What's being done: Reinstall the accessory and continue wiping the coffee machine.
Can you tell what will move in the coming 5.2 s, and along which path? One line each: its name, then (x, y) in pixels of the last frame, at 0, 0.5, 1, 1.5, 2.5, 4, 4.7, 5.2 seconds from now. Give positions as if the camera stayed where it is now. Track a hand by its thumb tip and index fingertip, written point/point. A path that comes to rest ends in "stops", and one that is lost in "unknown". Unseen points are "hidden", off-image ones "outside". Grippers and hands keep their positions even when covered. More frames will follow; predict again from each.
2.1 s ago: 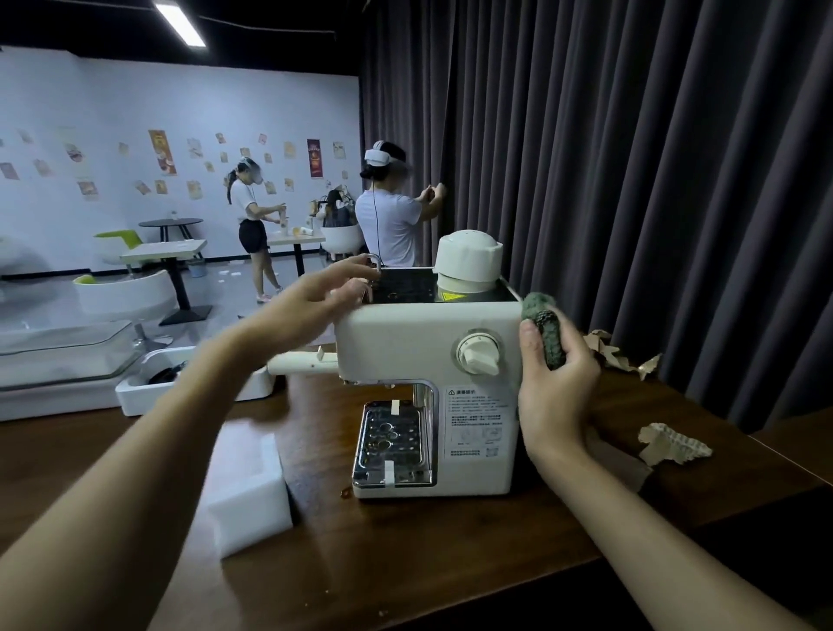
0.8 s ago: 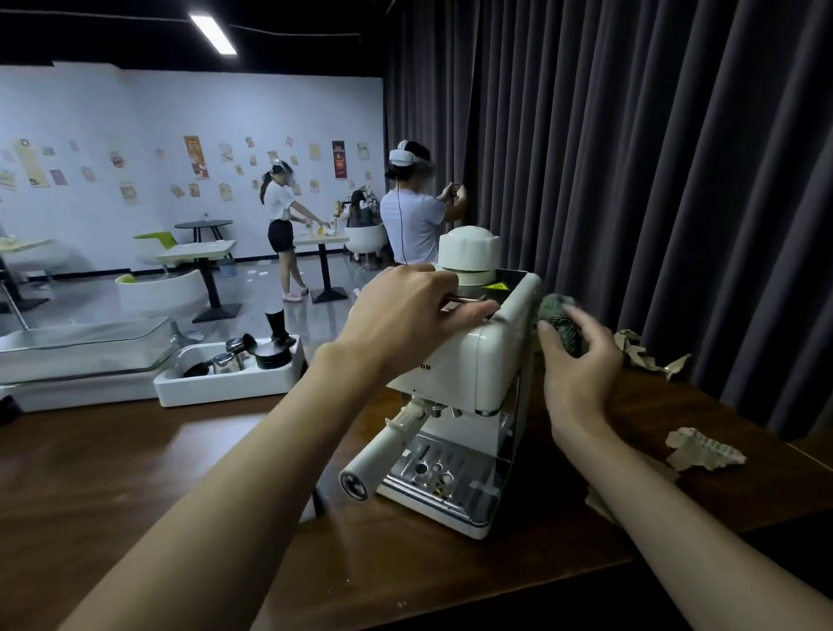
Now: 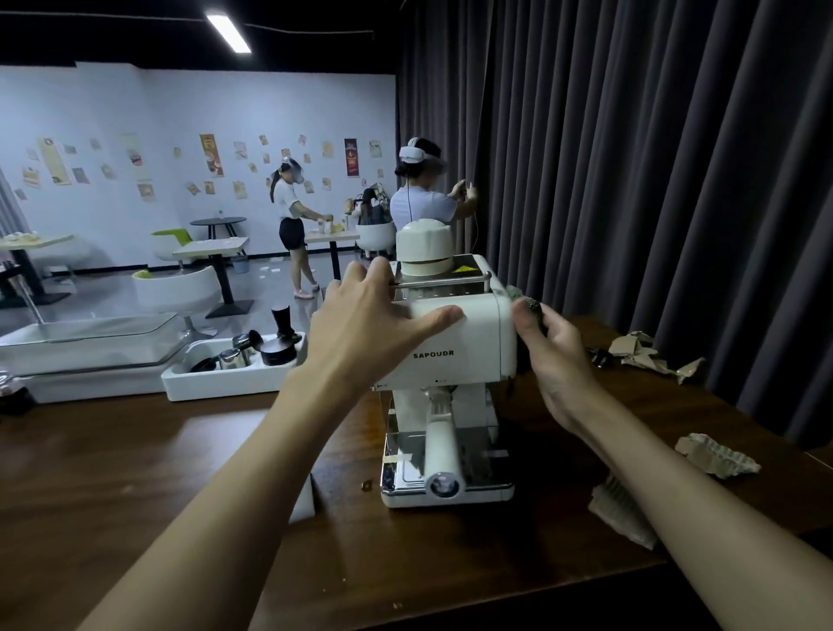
white coffee machine: (445, 371) (442, 374) (420, 371) stops
green cleaning cloth: (527, 312) (534, 325) (507, 323) (523, 378) (373, 343) (364, 330) (469, 341) (587, 408)
left hand: (461, 313)/(393, 299) (459, 335)/(425, 294) (428, 339)/(405, 284) (407, 367)/(391, 338) (334, 293)/(364, 276) (315, 287)/(364, 278) (343, 293)/(368, 274) (510, 395)/(530, 385)
right hand: (514, 294)/(500, 291) (494, 336)/(498, 307) (475, 339)/(496, 303) (510, 393)/(508, 359) (378, 369)/(371, 334) (362, 341)/(350, 319) (462, 369)/(455, 347) (572, 420)/(584, 375)

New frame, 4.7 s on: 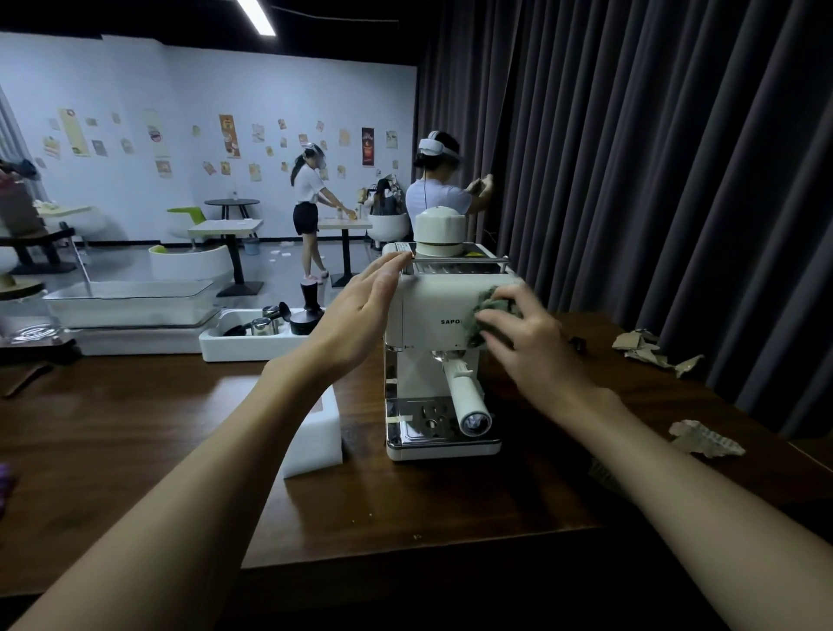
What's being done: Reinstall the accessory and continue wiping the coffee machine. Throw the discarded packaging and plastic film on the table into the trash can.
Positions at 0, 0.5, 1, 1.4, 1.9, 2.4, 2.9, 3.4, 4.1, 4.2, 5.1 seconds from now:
green cleaning cloth: (491, 317) (594, 382) (567, 429) (542, 474) (524, 471) stops
large corrugated cardboard scrap: (651, 466) (651, 466) (651, 466) (651, 466) (651, 466) (651, 466) (651, 466) (651, 466) (651, 466) (651, 466) (623, 460)
left hand: (394, 261)/(412, 249) (534, 352)/(552, 345) (562, 432)/(556, 412) (553, 465)/(548, 453) outside outside outside/(721, 608) (736, 586)/(736, 577) (630, 564)/(618, 503) (618, 565)/(608, 508) (602, 537)/(606, 514)
right hand: (487, 338)/(482, 319) (582, 385)/(595, 349) (587, 443)/(579, 401) (596, 469)/(580, 432) outside outside outside (793, 598)/(793, 609) (674, 485)/(643, 445) (659, 492)/(631, 444) (635, 470)/(635, 410)

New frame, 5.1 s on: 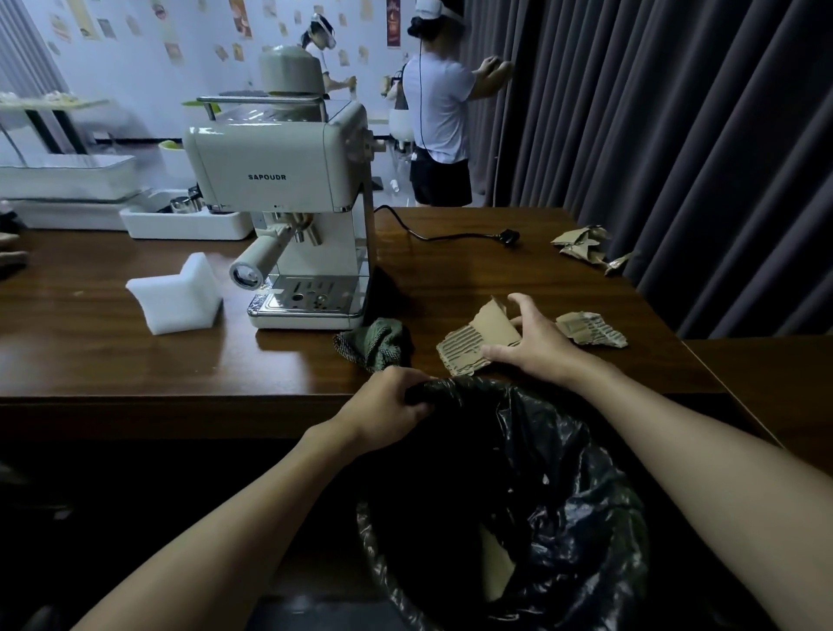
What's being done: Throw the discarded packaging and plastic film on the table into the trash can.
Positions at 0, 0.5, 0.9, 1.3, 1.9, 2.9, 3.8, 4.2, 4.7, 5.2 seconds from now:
trash can with black liner: (501, 514) (524, 515) (576, 509) (588, 494) (589, 492) (600, 489) (594, 439) (582, 410) (591, 435) (596, 471)
large corrugated cardboard scrap: (476, 341) (524, 316) (584, 404) (557, 515) hidden hidden hidden hidden hidden hidden
small corrugated cardboard scrap: (591, 329) (591, 329) (591, 329) (591, 329) (579, 345) (633, 336) hidden hidden hidden hidden
long crumpled cardboard piece: (587, 247) (587, 247) (587, 247) (587, 247) (587, 247) (587, 247) (587, 247) (587, 244) (557, 269) (569, 303)
left hand: (424, 403)/(439, 386) (465, 396)/(467, 380) (505, 384)/(504, 382) (520, 378)/(514, 374) (519, 376)/(517, 375) (538, 378)/(530, 374) (543, 370)/(527, 362) (545, 368)/(536, 363) (546, 368)/(532, 364) (542, 374)/(526, 370)
right hand: (477, 348)/(507, 294) (533, 335)/(562, 265) (618, 417)/(599, 311) (613, 336)/(610, 312) (589, 340)/(596, 322) (652, 324)/(642, 306) (583, 288)/(594, 253) (577, 279)/(597, 246) (571, 300)/(580, 276) (591, 311)/(594, 296)

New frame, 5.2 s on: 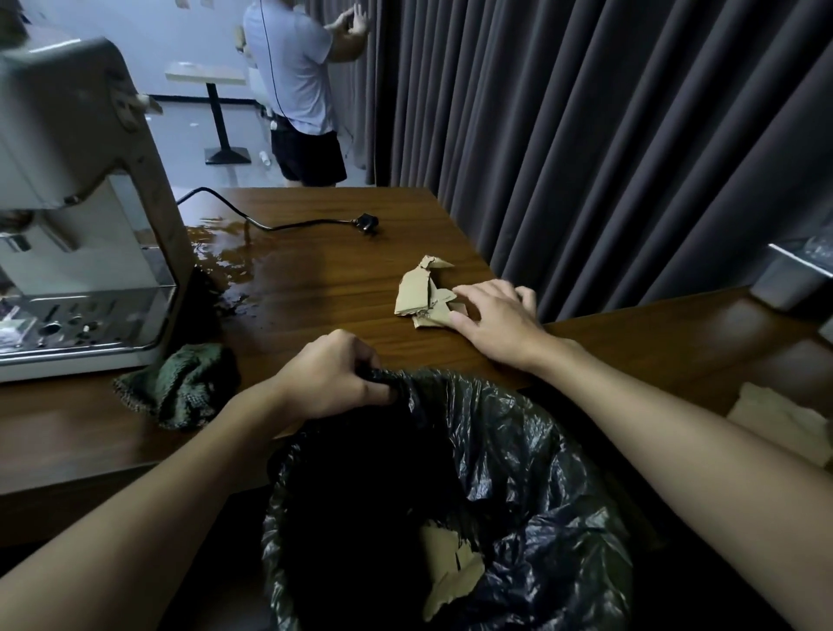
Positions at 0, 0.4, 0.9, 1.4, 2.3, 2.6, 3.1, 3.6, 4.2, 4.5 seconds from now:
trash can with black liner: (446, 514) (437, 519) (440, 525) (437, 532) (426, 555) (415, 556) (480, 594) outside outside (571, 574)
long crumpled cardboard piece: (429, 297) (442, 312) (437, 323) (458, 294) (473, 466) (467, 481) (561, 528) stops
left hand: (396, 391)/(377, 389) (398, 395)/(377, 393) (397, 397)/(381, 393) (396, 399)/(381, 395) (395, 400)/(369, 402) (391, 404)/(371, 403) (445, 406)/(427, 403) (587, 471)/(568, 457) (659, 473)/(644, 458) (631, 449)/(619, 446)
right hand: (447, 307)/(452, 289) (458, 309)/(476, 314) (442, 321)/(460, 298) (459, 335)/(467, 316) (463, 476)/(472, 441) (476, 486)/(468, 467) (521, 517)/(497, 485) (712, 542)/(718, 545) outside outside

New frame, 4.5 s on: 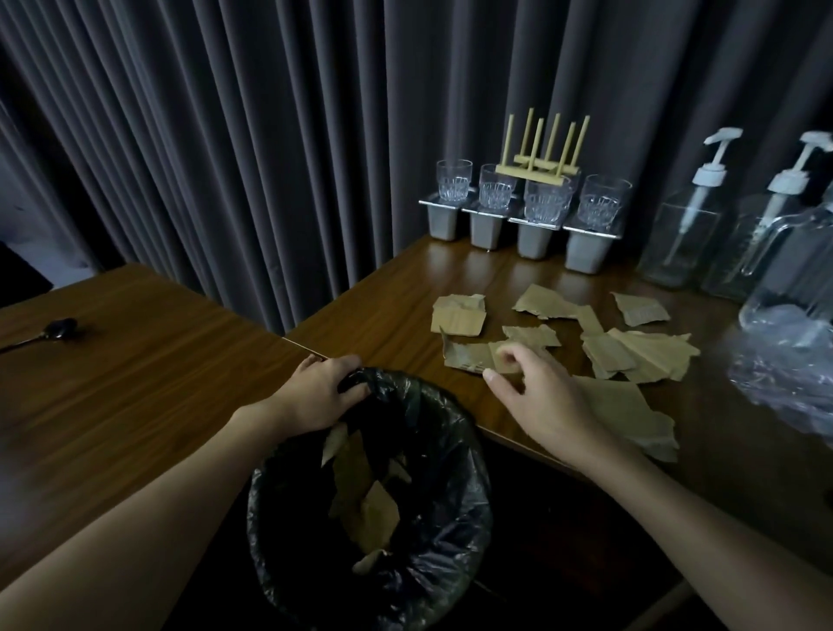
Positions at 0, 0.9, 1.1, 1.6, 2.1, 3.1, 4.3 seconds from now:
trash can with black liner: (371, 501) (336, 475) (336, 474) (338, 479) (347, 480) (396, 484) (365, 491)
bent cardboard strip: (479, 355) (466, 349) (449, 355) (371, 386) (386, 474) stops
small jagged cardboard scrap: (532, 336) (532, 336) (532, 336) (532, 336) (532, 336) (532, 336) (504, 376)
left hand: (367, 386)/(361, 389) (356, 366)/(349, 368) (357, 363)/(344, 370) (350, 364)/(333, 375) (350, 369)/(337, 383) (391, 374)/(364, 392) (373, 383)/(363, 395)
right hand: (487, 367)/(494, 353) (462, 362)/(467, 366) (464, 375)/(460, 366) (390, 419)/(387, 413) (414, 396)/(428, 371) (464, 402)/(463, 399) (482, 380)/(497, 368)

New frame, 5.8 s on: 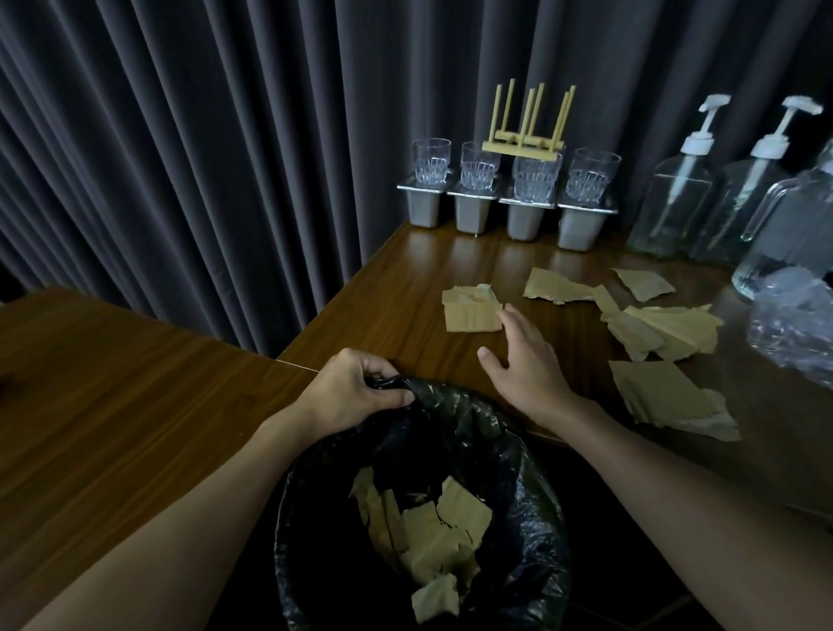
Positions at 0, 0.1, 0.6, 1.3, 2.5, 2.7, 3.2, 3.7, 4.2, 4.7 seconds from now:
trash can with black liner: (422, 514) (423, 511) (423, 503) (423, 500) (532, 525) (566, 533) (554, 549) (554, 569) (554, 569) (556, 555)
square cardboard scrap: (471, 308) (471, 308) (471, 328) (511, 343) (533, 567) (533, 567) (533, 567) (533, 567) hidden hidden
large folded cardboard scrap: (670, 397) (670, 397) (670, 397) (670, 397) (659, 392) (652, 391) (659, 396) (647, 397) (533, 556) (533, 556)
left hand: (411, 395)/(408, 395) (411, 394)/(409, 394) (416, 395)/(417, 390) (415, 396)/(414, 397) (504, 408)/(506, 407) (533, 416)/(539, 417) (533, 419)/(535, 422) stops
right hand: (481, 349)/(499, 309) (476, 344)/(492, 299) (477, 344)/(483, 344) (529, 350)/(548, 313) (688, 403)/(704, 378) (672, 408)/(705, 376) (709, 411)/(717, 385) (719, 400)/(711, 375) (653, 407)/(644, 391) (625, 364)/(636, 329)

